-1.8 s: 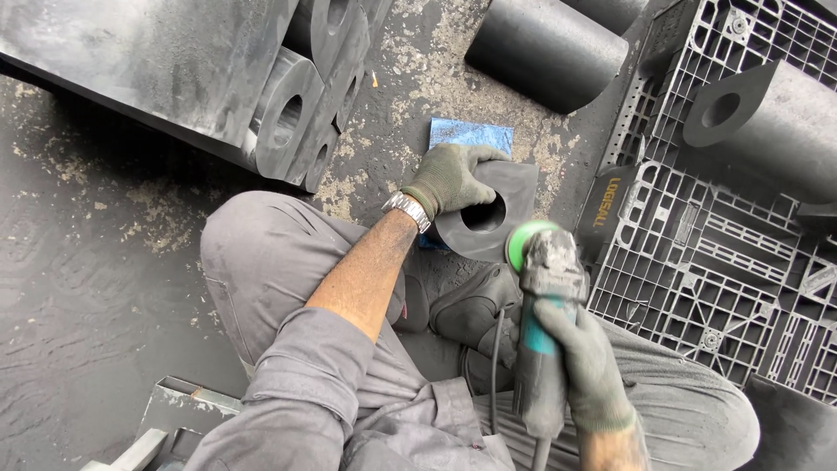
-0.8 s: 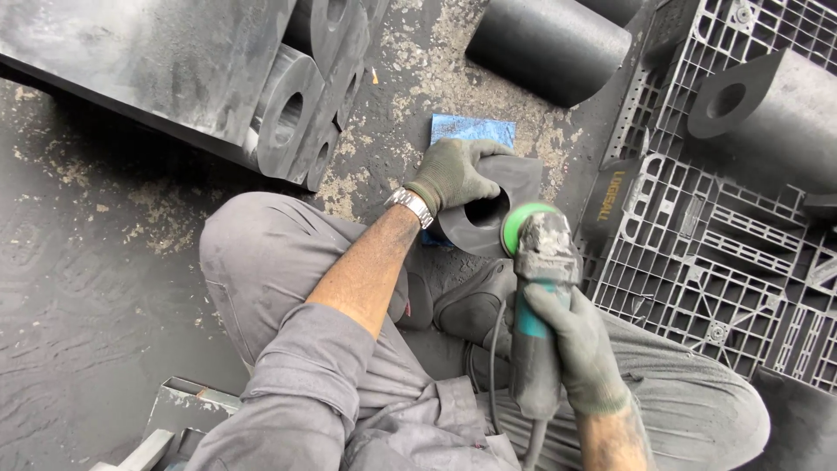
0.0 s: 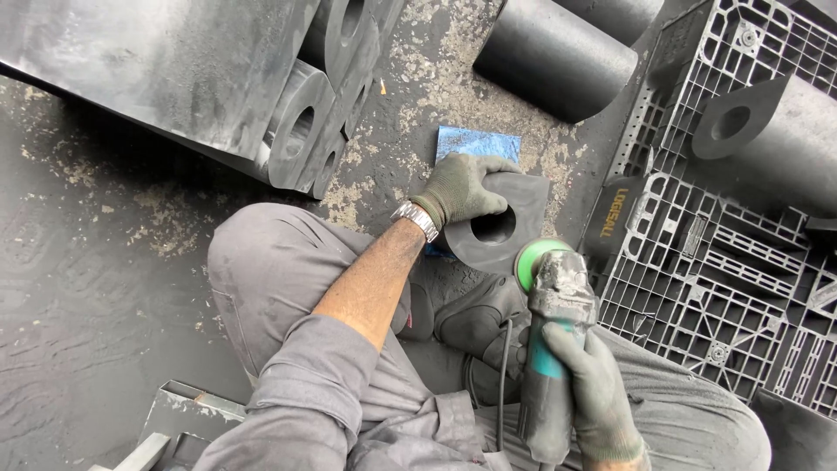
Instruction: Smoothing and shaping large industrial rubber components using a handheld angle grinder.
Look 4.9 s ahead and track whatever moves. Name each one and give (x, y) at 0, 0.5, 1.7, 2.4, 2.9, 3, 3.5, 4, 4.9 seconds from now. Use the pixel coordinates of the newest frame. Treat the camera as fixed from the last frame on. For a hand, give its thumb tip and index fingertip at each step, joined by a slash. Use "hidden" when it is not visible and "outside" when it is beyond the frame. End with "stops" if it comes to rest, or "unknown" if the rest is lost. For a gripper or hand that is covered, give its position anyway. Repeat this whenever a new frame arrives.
teal angle grinder with green disc: (553, 343) (550, 336) (536, 356) (555, 365) (553, 364) (542, 360) (540, 357) (577, 348) (543, 348)
left hand: (502, 204)/(515, 169) (499, 204)/(513, 170) (495, 202)/(512, 170) (496, 203)/(512, 169) (499, 205)/(513, 172) (498, 205)/(513, 171) (498, 205)/(513, 171) (498, 195)/(511, 166) (479, 205)/(488, 166)
right hand: (551, 319)/(536, 313) (547, 311)/(530, 306) (531, 345)/(519, 338) (549, 353)/(533, 353) (546, 353)/(531, 349) (534, 351)/(524, 343) (530, 346)/(522, 343) (586, 336)/(561, 328) (542, 336)/(526, 335)

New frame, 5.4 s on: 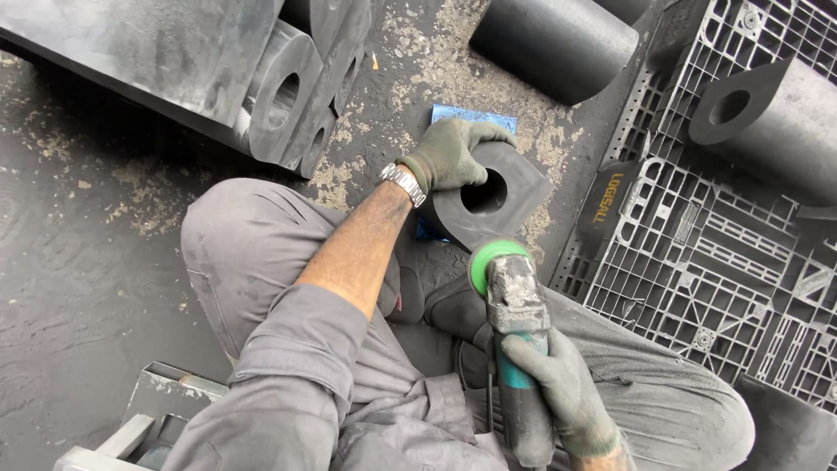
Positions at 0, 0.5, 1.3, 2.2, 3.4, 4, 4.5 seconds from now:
teal angle grinder with green disc: (519, 349) (531, 343) (530, 343) (523, 326) (544, 327) (518, 323) (514, 320)
right hand: (510, 341)/(502, 332) (520, 331)/(509, 323) (519, 335)/(511, 327) (513, 319)/(505, 311) (536, 318)/(525, 314) (506, 318)/(502, 308) (500, 312)/(496, 305)

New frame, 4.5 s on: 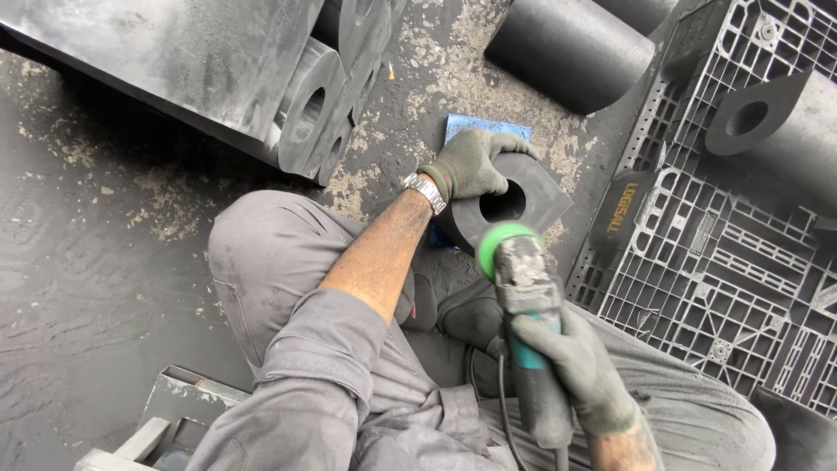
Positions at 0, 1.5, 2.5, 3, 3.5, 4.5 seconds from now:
teal angle grinder with green disc: (532, 330) (562, 337) (569, 330) (564, 335) (556, 332) (530, 325)
right hand: (520, 322)/(513, 314) (556, 324)/(540, 322) (565, 323)/(550, 318) (554, 328)/(542, 322) (544, 330)/(537, 322) (521, 325)/(518, 316)

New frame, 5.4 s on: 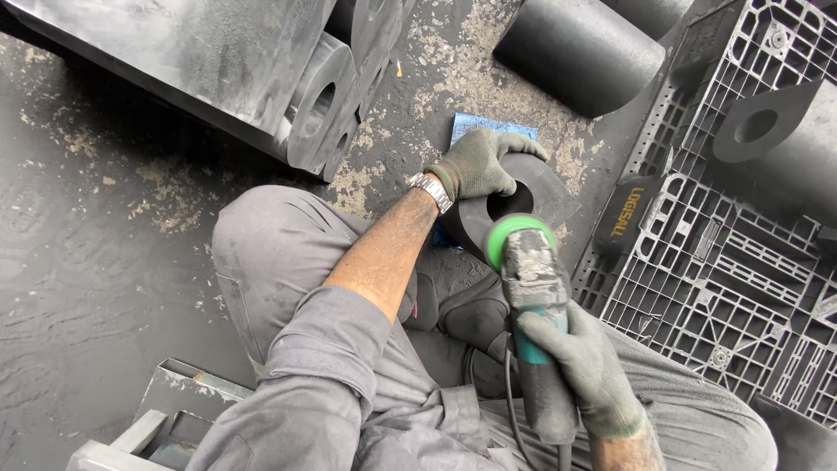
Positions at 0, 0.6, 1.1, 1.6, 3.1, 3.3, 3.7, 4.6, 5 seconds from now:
teal angle grinder with green disc: (539, 327) (578, 340) (634, 356) (640, 368) (640, 371) (638, 370) (637, 374) (611, 348) (516, 269)
black D-shaped rubber block with hole: (511, 203) (512, 210) (508, 204) (498, 202) (498, 215) (505, 218) (511, 217) (494, 223) (505, 215)
left hand: (508, 194)/(544, 157) (511, 192)/(544, 159) (557, 291)/(575, 235) (595, 243)/(609, 201) (492, 148)/(469, 117) (508, 219)/(486, 193) (489, 268)/(495, 236) (452, 180)/(431, 185) (459, 203)/(446, 197)
right hand: (530, 318)/(528, 312) (578, 329)/(562, 321) (665, 342)/(627, 331) (672, 352)/(635, 337) (676, 356)/(636, 342) (674, 357)/(636, 342) (678, 363)/(643, 345) (625, 338)/(597, 325) (511, 254)/(504, 252)

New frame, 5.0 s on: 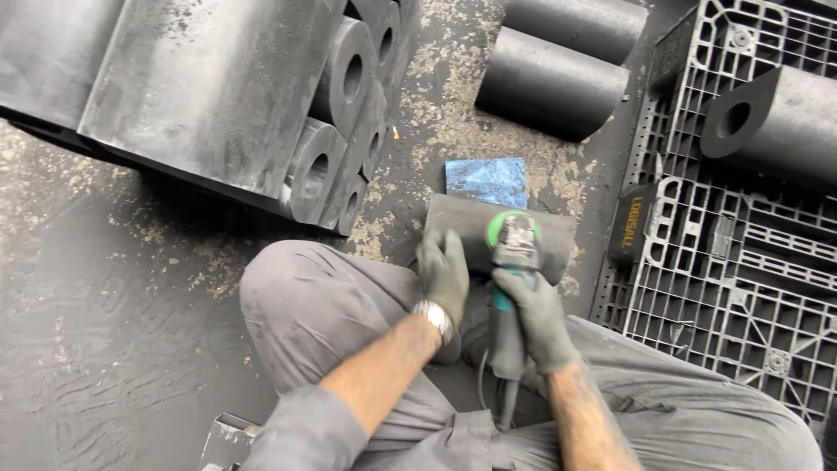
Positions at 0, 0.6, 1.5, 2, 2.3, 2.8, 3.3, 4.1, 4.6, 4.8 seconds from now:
teal angle grinder with green disc: (510, 288) (437, 259) (497, 272) (548, 275) (533, 274) (750, 336) (733, 354) (703, 353) (700, 348) (695, 353)
black D-shaped rubber block with hole: (498, 238) (507, 242) (507, 242) (507, 242) (507, 242) (508, 243) (496, 245) (483, 199) (495, 243) (494, 259)
left hand: (452, 234)/(442, 229) (426, 261)/(438, 262) (500, 277)/(481, 280) (551, 275)/(532, 278) (538, 280)/(521, 277) (506, 237)/(479, 213) (448, 216)/(418, 230) (436, 198)/(425, 210) (446, 218)/(432, 230) (449, 207)/(452, 214)
right hand: (501, 274)/(498, 273) (425, 240)/(427, 246) (501, 247)/(490, 255) (560, 251)/(543, 255) (550, 250)/(532, 251) (799, 325)/(743, 310) (778, 342)/(718, 332) (736, 336)/(701, 329) (731, 330)/(694, 322) (724, 332)/(686, 327)

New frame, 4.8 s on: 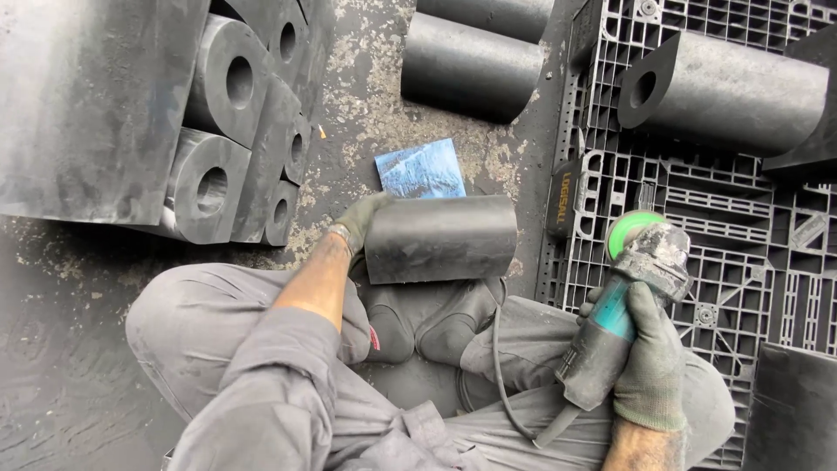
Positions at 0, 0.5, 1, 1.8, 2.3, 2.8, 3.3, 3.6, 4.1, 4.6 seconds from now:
teal angle grinder with green disc: (619, 310) (579, 309) (449, 302) (423, 304) (428, 299) (473, 271) (480, 267) (439, 281) (498, 251) (520, 248)
black D-shaped rubber block with hole: (441, 239) (436, 204) (441, 185) stops
left hand: (388, 192)/(395, 198) (383, 171)/(375, 186) (387, 181)/(381, 198) (395, 188)/(379, 206) (396, 187)/(382, 207) (394, 184)/(380, 205) stops
right hand: (642, 285)/(612, 285) (577, 297)/(560, 292) (429, 299)/(439, 293) (407, 300)/(414, 294) (413, 294)/(420, 292) (458, 262)/(462, 263) (468, 254)/(465, 261) (425, 279)/(430, 273) (487, 235)/(485, 238) (520, 227)/(512, 226)

